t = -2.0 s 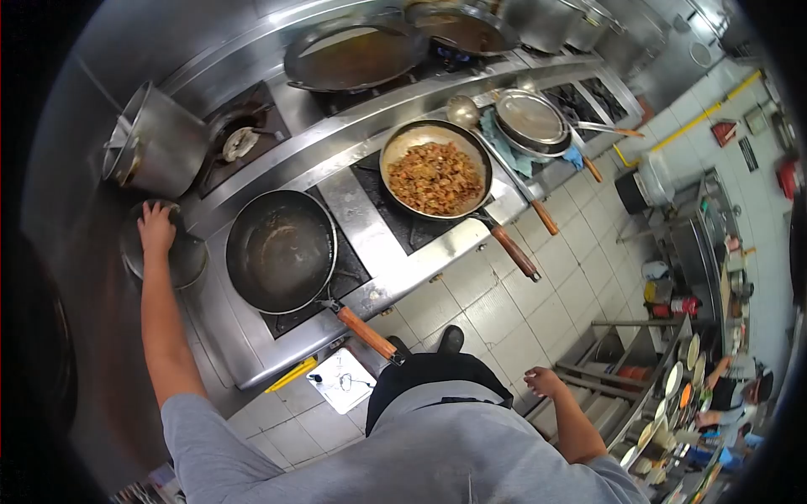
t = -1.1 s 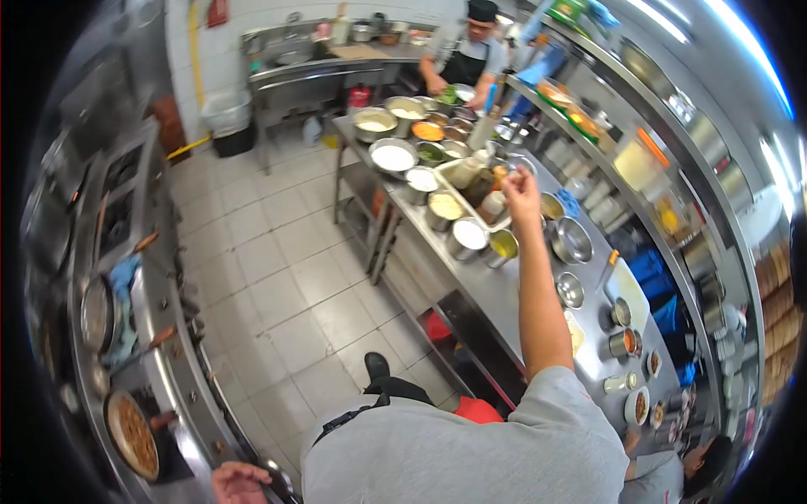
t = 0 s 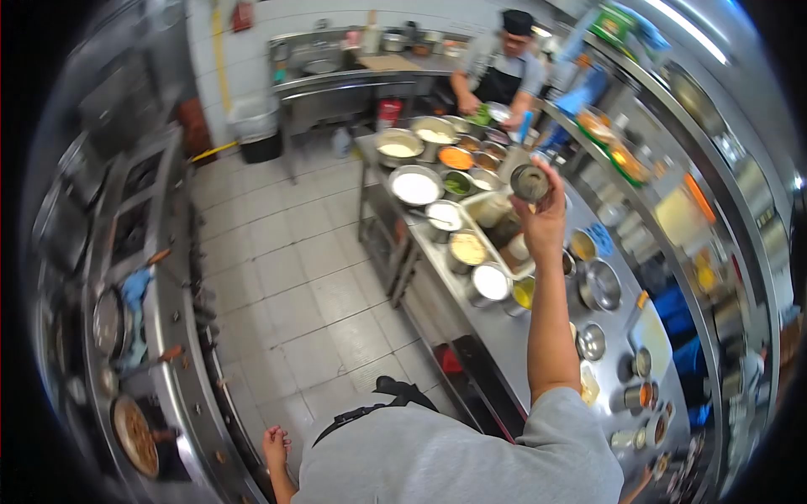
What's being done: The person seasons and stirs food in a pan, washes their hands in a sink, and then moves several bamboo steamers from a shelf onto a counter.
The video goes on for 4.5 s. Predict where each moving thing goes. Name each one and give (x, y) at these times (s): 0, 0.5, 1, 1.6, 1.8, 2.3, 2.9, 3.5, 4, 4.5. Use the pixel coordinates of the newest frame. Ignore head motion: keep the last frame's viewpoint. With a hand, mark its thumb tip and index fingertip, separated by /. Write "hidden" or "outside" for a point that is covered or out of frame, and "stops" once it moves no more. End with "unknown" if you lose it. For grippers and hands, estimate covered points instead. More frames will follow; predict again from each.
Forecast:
seasoning shaker with dark cap: (530, 183) (158, 443) (147, 497) (129, 465) (107, 436) (113, 437) (109, 406) (101, 402) (118, 392) (285, 309)
left hand: (279, 431)/(279, 429) (199, 503)/(179, 494) (151, 495)/outside (128, 458)/(128, 478) (137, 467)/(130, 488) (296, 503)/outside outside outside unknown
right hand: (509, 199)/(539, 163) (176, 454)/(143, 434) (161, 494)/(139, 492) (142, 462)/(122, 462) (119, 442)/(99, 430) (120, 435)/(109, 438) (115, 406)/(103, 401) (104, 404)/(98, 395) (122, 399)/(114, 386) (278, 319)/(288, 295)

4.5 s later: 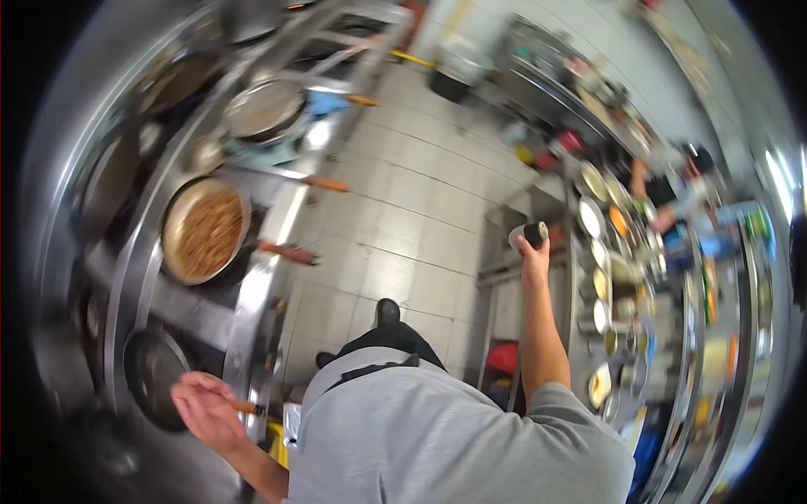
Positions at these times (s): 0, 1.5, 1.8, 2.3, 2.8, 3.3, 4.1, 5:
long steel ladle with wooden handle: (265, 171) (265, 171) (265, 171) (268, 159) (303, 174) (274, 163) (248, 157) (258, 167)
left hand: (188, 394)/(197, 395) (395, 280)/(397, 283) (292, 285)/(309, 273) (274, 241)/(275, 238) (295, 230)/(297, 237) (290, 235)/(291, 238) (287, 231)/(288, 232) (266, 230)/(269, 233)
right hand: (522, 238)/(534, 229) (535, 204)/(533, 193) (346, 177)/(335, 155) (317, 184)/(304, 178) (376, 113)/(341, 112) (344, 118)/(313, 117) (324, 119)/(293, 114) (326, 110)/(293, 115)

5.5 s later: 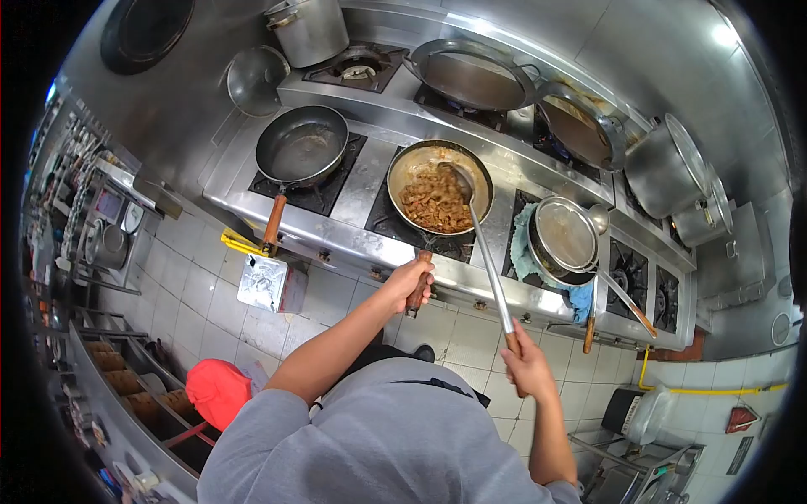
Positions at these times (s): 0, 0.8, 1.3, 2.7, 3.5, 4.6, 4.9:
wooden-handled frying pan with food: (439, 188) (437, 174) (440, 165) (435, 187) (428, 204) (432, 190) (433, 187)
long steel ladle with wooden handle: (488, 265) (497, 232) (511, 227) (487, 264) (493, 294) (502, 275) (486, 250)
left hand: (432, 267)/(430, 270) (435, 279)/(432, 281) (441, 275)/(441, 272) (434, 272)/(431, 272) (425, 291)/(421, 295) (430, 281)/(427, 282) (431, 273)/(429, 273)
right hand: (503, 355)/(514, 322) (548, 305)/(544, 270) (562, 304)/(559, 267) (496, 338)/(506, 307) (557, 370)/(553, 331) (549, 367)/(554, 330) (492, 334)/(506, 309)

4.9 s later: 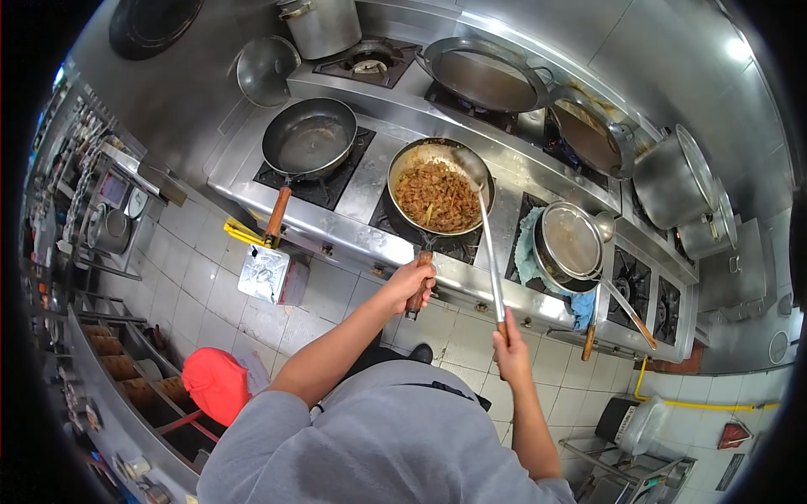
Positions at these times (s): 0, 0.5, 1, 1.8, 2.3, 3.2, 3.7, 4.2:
long steel ladle with wooden handle: (490, 252) (480, 258) (472, 254) (484, 288) (517, 259) (464, 249) (480, 279) (482, 262)
right hand: (493, 338)/(508, 313) (483, 337)/(496, 312) (516, 323)/(517, 288) (522, 362)/(524, 330) (558, 330)/(557, 298) (505, 315)/(504, 282) (479, 347)/(490, 325) (501, 356)/(516, 321)

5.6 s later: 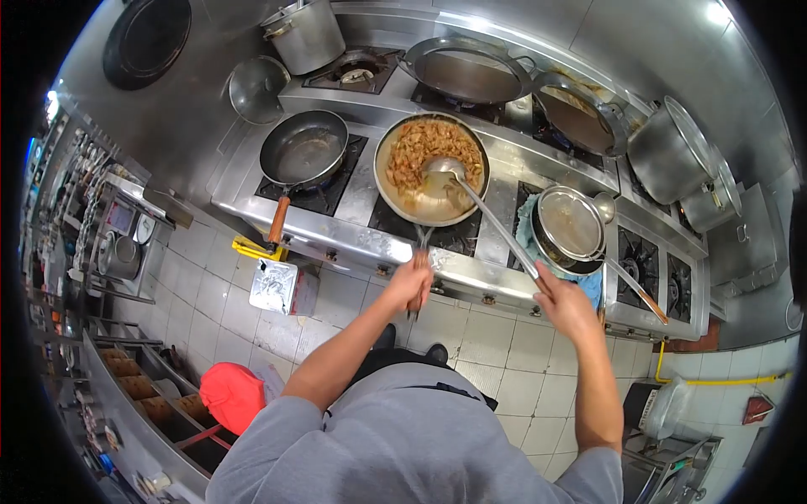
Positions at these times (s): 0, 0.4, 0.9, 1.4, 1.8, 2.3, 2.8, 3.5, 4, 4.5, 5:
long steel ladle with wooden handle: (497, 224) (504, 246) (450, 236) (481, 253) (479, 277) (503, 238) (510, 241) (490, 246) (464, 255) (463, 236) (491, 248)
left hand: (429, 275)/(428, 274) (424, 270)/(422, 274) (427, 271)/(424, 271) (431, 266)/(427, 269) (432, 265)/(429, 268) (431, 274)/(427, 274) (437, 264)/(436, 265) (437, 268)/(435, 269) (425, 267)/(422, 269) (417, 262)/(425, 263) (421, 261)/(427, 264)
right hand: (542, 301)/(545, 266) (544, 333)/(548, 299) (500, 303)/(494, 266) (501, 320)/(508, 287) (520, 351)/(521, 317) (551, 297)/(548, 262) (556, 314)/(555, 279) (510, 309)/(521, 280) (468, 341)/(476, 310) (476, 315)/(491, 282) (551, 303)/(541, 273)

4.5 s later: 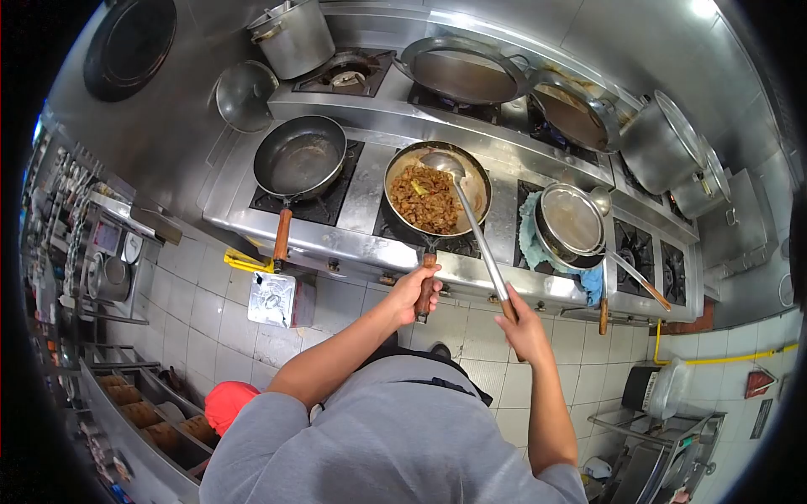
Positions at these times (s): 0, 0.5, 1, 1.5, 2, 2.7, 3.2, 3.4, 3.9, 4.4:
wooden-handled frying pan with food: (438, 189) (445, 191) (450, 195) (449, 195) (436, 193) (440, 209) (441, 198) (446, 192) stops
long steel ladle with wooden handle: (480, 242) (508, 252) (510, 249) (505, 249) (487, 245) (516, 279) (523, 261) (528, 249) (528, 243) (505, 229)
left hand: (435, 270)/(442, 271) (439, 269)/(443, 272) (443, 269)/(449, 272) (443, 269)/(447, 272) (436, 268)/(442, 271) (443, 291)/(435, 300) (450, 289)/(445, 289) (453, 276)/(449, 277) (441, 268)/(443, 272) (383, 312)/(382, 305)
right hand: (499, 319)/(510, 286) (567, 301)/(557, 274) (537, 304)/(531, 283) (556, 287)/(546, 261) (533, 300)/(528, 273) (596, 334)/(588, 303) (581, 317)/(577, 288) (582, 312)/(581, 283) (572, 306)/(571, 275) (546, 292)/(545, 265)

